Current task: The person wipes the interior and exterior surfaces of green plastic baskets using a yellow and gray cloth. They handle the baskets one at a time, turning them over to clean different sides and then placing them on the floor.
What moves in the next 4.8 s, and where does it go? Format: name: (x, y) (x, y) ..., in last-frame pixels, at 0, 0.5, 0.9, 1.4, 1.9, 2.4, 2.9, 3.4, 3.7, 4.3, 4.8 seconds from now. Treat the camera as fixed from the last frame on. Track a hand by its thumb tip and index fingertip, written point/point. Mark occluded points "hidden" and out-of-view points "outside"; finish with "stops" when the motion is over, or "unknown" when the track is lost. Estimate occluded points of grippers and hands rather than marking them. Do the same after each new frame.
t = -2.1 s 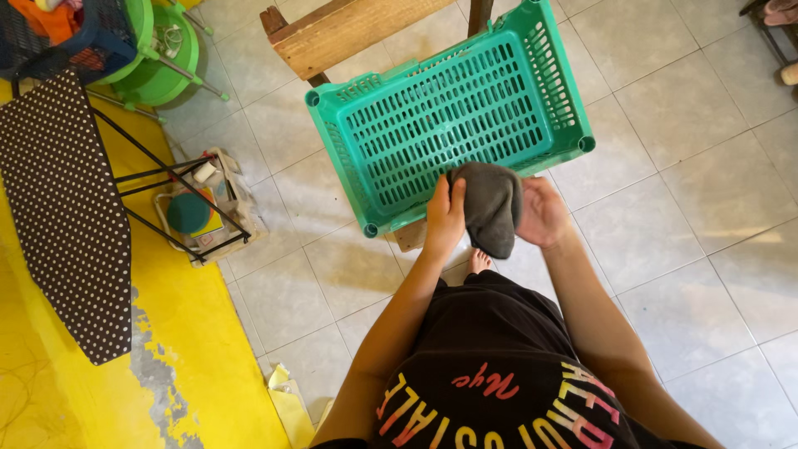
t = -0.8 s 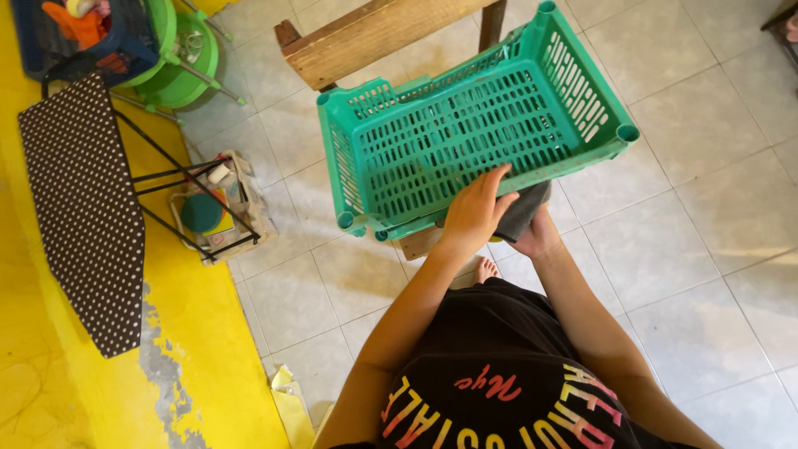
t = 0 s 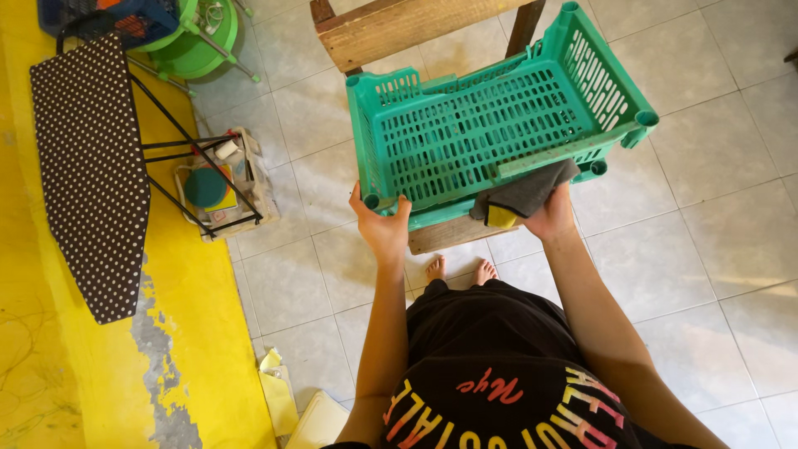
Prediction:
green plastic basket: (486, 127) (518, 133) (540, 150) (575, 158) (599, 155) (599, 157) (594, 160) (589, 157) (558, 159) (519, 174) (546, 176)
yellow and gray cloth: (524, 196) (565, 212) (577, 210) (601, 222) (522, 210) (520, 243) (501, 216) (524, 218) (600, 251) (596, 203) (606, 215)
left hand: (403, 198)/(362, 181) (416, 215)/(368, 191) (418, 201)/(396, 181) (450, 188)/(443, 196) (467, 169)/(464, 185) (458, 171)/(461, 185) (453, 185)/(470, 196) (450, 196)/(464, 202) (391, 183)/(416, 191) (435, 183)/(418, 167) (551, 212)/(556, 189)
right hand: (562, 160)/(527, 146) (605, 182)/(571, 162) (620, 182)/(584, 165) (638, 209)/(615, 190) (482, 237)/(490, 205) (481, 256)/(493, 230) (495, 203)/(495, 184) (513, 202)/(520, 195) (701, 252)/(690, 240) (637, 176)/(616, 160) (638, 220)/(622, 190)

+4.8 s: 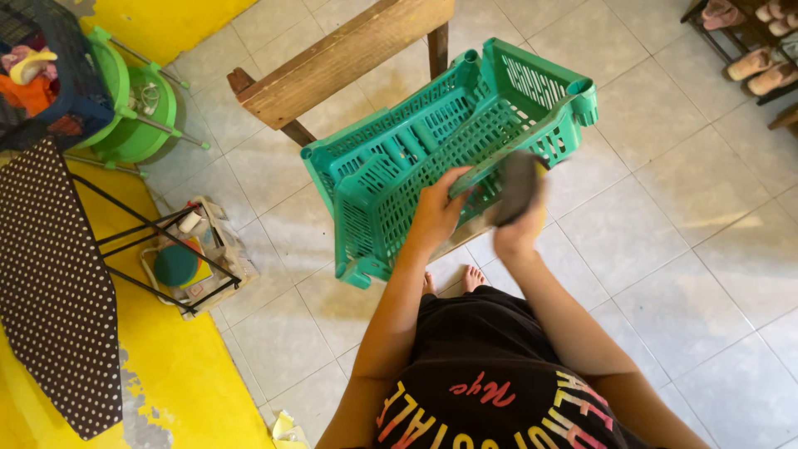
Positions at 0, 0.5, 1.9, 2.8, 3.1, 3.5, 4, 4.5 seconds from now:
green plastic basket: (455, 162) (446, 167) (437, 160) (435, 162) (432, 160) (472, 167) (483, 181) (514, 162)
yellow and gray cloth: (517, 187) (489, 173) (458, 212) (478, 198) (490, 198) (540, 178) (553, 145) (626, 133)
left hand: (467, 195)/(468, 172) (462, 173)/(462, 161) (471, 190)/(460, 172) (467, 187)/(457, 165) (425, 167)/(434, 156) (434, 166)/(441, 167) (400, 169)/(407, 166) (425, 160)/(399, 131)
right hand: (544, 186)/(527, 160) (469, 194)/(477, 161) (479, 175)/(480, 170) (521, 219)/(530, 212) (509, 187)/(506, 184) (579, 141)/(565, 126) (625, 142)/(575, 135) (663, 179)/(632, 149)

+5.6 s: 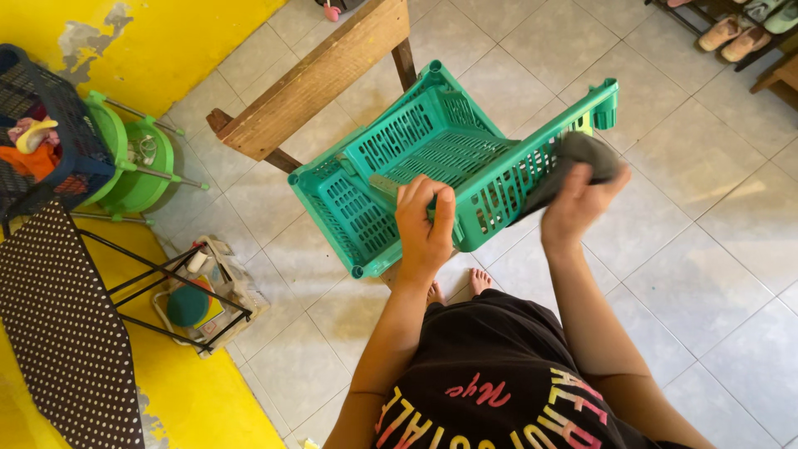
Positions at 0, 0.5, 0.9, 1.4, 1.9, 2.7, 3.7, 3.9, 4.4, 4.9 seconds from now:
green plastic basket: (474, 162) (457, 164) (456, 153) (459, 154) (462, 151) (460, 145) (457, 150) (460, 153) (411, 184) (453, 143)
yellow and gray cloth: (571, 165) (571, 140) (542, 183) (531, 163) (536, 237) (515, 152) (592, 142) (552, 167) (531, 176) (510, 184)
left hand: (447, 189)/(448, 201) (424, 190)/(441, 199) (448, 188)/(436, 199) (423, 175)/(423, 191) (414, 173)/(415, 187) (409, 174)/(411, 189) (394, 181)/(397, 198) (362, 189)/(367, 202) (267, 235)/(294, 235) (307, 206)/(307, 182)
right hand: (574, 170)/(587, 148) (554, 126)/(564, 94) (475, 208)/(472, 172) (513, 184)/(519, 167) (553, 212)/(553, 215) (461, 205)/(471, 184) (646, 135)/(622, 125) (603, 128)/(572, 119) (514, 129)/(489, 129) (508, 153)/(516, 126)

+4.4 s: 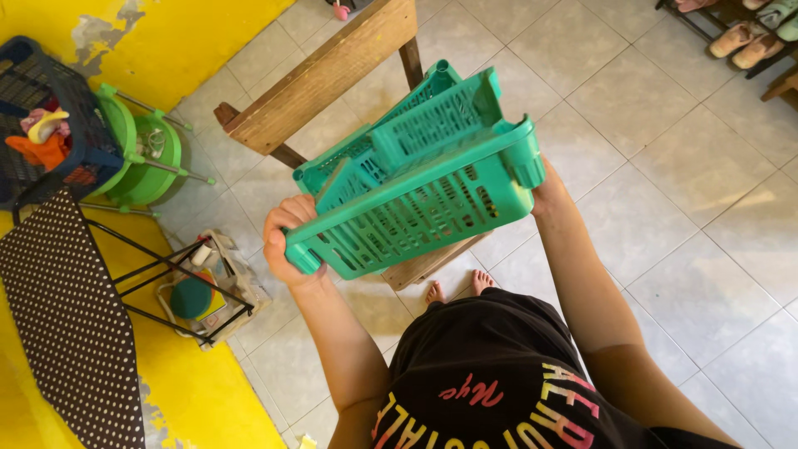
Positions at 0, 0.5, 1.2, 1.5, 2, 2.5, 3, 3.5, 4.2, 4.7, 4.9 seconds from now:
green plastic basket: (418, 187) (463, 145) (483, 127) (499, 112) (490, 112) (469, 126) (476, 141) (475, 135) (472, 131) (482, 141) (482, 135)
yellow and gray cloth: (538, 180) (516, 188) (528, 191) (390, 209) (397, 202) (506, 209) (483, 221) (506, 209) (409, 199) (405, 176) (426, 210)
left hand: (274, 236)/(301, 237) (314, 207)/(314, 184) (334, 198)/(374, 210) (346, 194)/(375, 206) (343, 182)/(375, 201) (325, 193)/(363, 205) (363, 191)/(350, 180) (382, 205)/(362, 183) (377, 193)/(365, 182) (391, 209)/(368, 183) (390, 207)/(369, 183)
right hand: (521, 133)/(496, 133) (515, 157)/(524, 130) (534, 178)/(537, 181) (396, 230)/(396, 213) (410, 221)/(404, 209) (548, 160)/(527, 147) (494, 181)/(491, 170) (498, 193)/(497, 192) (415, 225)/(413, 220) (394, 198)/(391, 188) (430, 215)/(425, 205)

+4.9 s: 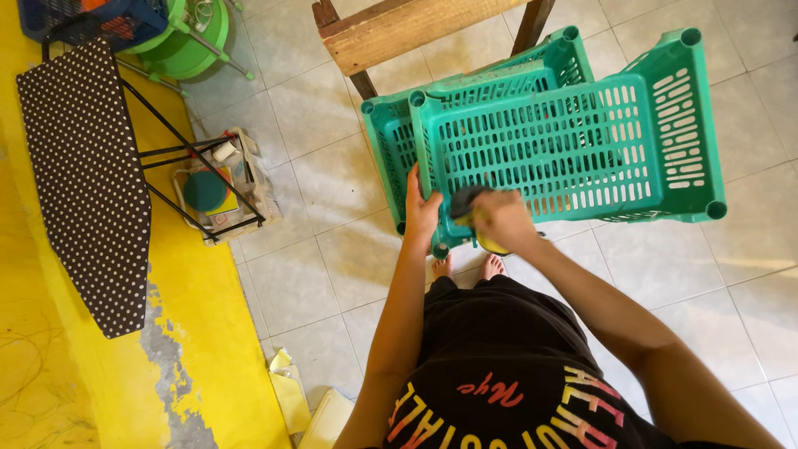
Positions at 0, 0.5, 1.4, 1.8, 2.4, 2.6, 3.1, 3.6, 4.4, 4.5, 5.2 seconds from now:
green plastic basket: (555, 147) (540, 154) (540, 156) (527, 166) (511, 183) (512, 181) (513, 175) (510, 179) (505, 184) (504, 183) (513, 177)
yellow and gray cloth: (476, 212) (463, 131) (518, 138) (532, 149) (553, 160) (554, 152) (566, 154) (565, 157) (564, 123) (571, 127) (550, 156)
left hand: (437, 195)/(422, 162) (430, 204)/(413, 170) (434, 197)/(417, 162) (488, 221)/(458, 178) (540, 230)/(508, 176) (542, 231)/(510, 176) (548, 229)/(510, 175) (549, 227)/(504, 174) (545, 229)/(504, 175) (546, 230)/(504, 175) (539, 220)/(491, 172)
right hand: (479, 218)/(477, 206) (456, 154)/(452, 138) (497, 181)/(495, 160) (532, 180)/(533, 154) (540, 224)/(564, 178) (532, 198)/(542, 157) (564, 180)/(586, 158) (576, 188)/(591, 166) (561, 131)/(574, 117) (575, 139)/(582, 116) (551, 192)/(546, 175)

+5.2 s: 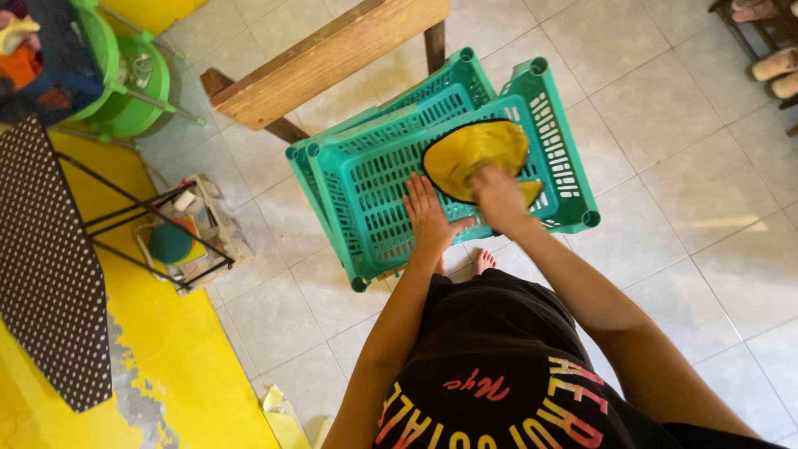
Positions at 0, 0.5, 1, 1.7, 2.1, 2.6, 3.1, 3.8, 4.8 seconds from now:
green plastic basket: (443, 181) (453, 179) (460, 177) (475, 184) (467, 198) (461, 201) (448, 200) (457, 201) (446, 184)
yellow and gray cloth: (476, 156) (469, 183) (408, 184) (352, 224) (383, 191) (429, 149) (473, 189) (651, 194) (585, 224)
left hand: (474, 220)/(421, 178) (422, 211)/(395, 184) (336, 206)/(330, 201) (317, 214)/(356, 205) (341, 197)/(325, 180) (333, 200)/(316, 185) (453, 203)/(425, 190) (560, 237)/(548, 209) (546, 249)/(556, 236)
right hand: (481, 191)/(475, 176) (490, 182)/(490, 171) (410, 186)/(419, 170) (363, 241)/(352, 231) (384, 184)/(385, 166) (455, 142)/(446, 125) (488, 189)/(490, 173) (726, 199)/(691, 168) (593, 217)/(595, 213)

